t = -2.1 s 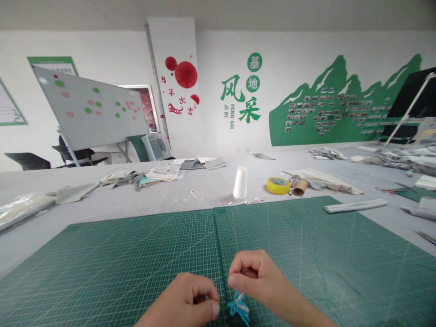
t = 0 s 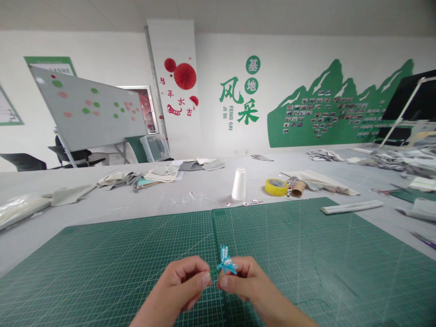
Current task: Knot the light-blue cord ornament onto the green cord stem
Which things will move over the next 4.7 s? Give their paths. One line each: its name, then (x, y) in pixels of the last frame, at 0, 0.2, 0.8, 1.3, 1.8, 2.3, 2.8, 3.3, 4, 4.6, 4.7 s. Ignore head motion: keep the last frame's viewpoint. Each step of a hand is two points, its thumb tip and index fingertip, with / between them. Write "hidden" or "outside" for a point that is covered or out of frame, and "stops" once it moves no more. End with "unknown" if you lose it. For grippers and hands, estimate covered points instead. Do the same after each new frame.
light-blue cord flower ornament with green stem: (225, 263) (235, 287) (234, 297) (219, 255) (220, 253) (232, 271) (246, 306) (244, 320) (221, 252) (245, 311) (246, 317)
left hand: (214, 272)/(207, 286) (218, 292)/(212, 307) (213, 304)/(210, 318) (206, 265)/(202, 283) (207, 265)/(205, 280) (218, 278)/(214, 294) (227, 306)/(214, 325) (216, 322)/outside (209, 264)/(205, 281) (226, 315)/outside (223, 319)/outside
right hand: (218, 283)/(226, 295) (222, 284)/(225, 289) (224, 278)/(231, 288) (223, 286)/(221, 298) (218, 281)/(221, 294) (221, 281)/(222, 286) (225, 292)/(226, 294) (226, 286)/(232, 297) (219, 281)/(214, 294) (222, 287)/(225, 287) (223, 289)/(226, 289)

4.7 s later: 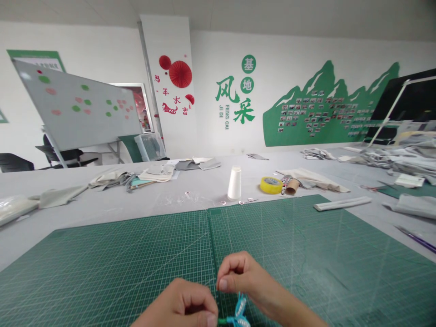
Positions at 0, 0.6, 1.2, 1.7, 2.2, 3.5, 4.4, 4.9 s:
light-blue cord flower ornament with green stem: (239, 315) (221, 273) (214, 255) (232, 294) (241, 326) (216, 254) (243, 325) (237, 318)
left hand: (216, 319)/outside (204, 286)/(200, 303) (200, 266)/(196, 282) (213, 300)/(207, 315) outside (202, 265)/(200, 282) (217, 326)/outside (208, 322)/outside
right hand: (217, 289)/(220, 288) (219, 292)/(221, 306) (215, 292)/(219, 303) (215, 295)/(216, 296) (218, 299)/(221, 300) (220, 287)/(222, 306) (219, 297)/(223, 297) (219, 286)/(224, 295)

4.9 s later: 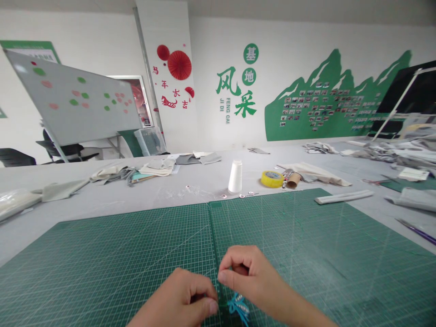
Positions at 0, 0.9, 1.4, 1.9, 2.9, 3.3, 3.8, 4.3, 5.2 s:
light-blue cord flower ornament with green stem: (238, 306) (218, 250) (218, 246) (242, 305) (218, 245) (244, 305) (220, 261) (217, 252) (217, 249)
left hand: (209, 309)/(203, 326) (203, 259)/(202, 276) (204, 258)/(203, 275) (220, 303)/(212, 323) (207, 254)/(204, 271) (223, 309)/outside (205, 274)/(203, 296) (203, 260)/(200, 279) (203, 258)/(200, 273)
right hand: (219, 275)/(224, 284) (221, 286)/(222, 303) (215, 274)/(221, 288) (219, 283)/(222, 285) (216, 270)/(216, 287) (218, 281)/(220, 284) (219, 282)/(217, 292) (224, 292)/(231, 304) (223, 286)/(229, 300)

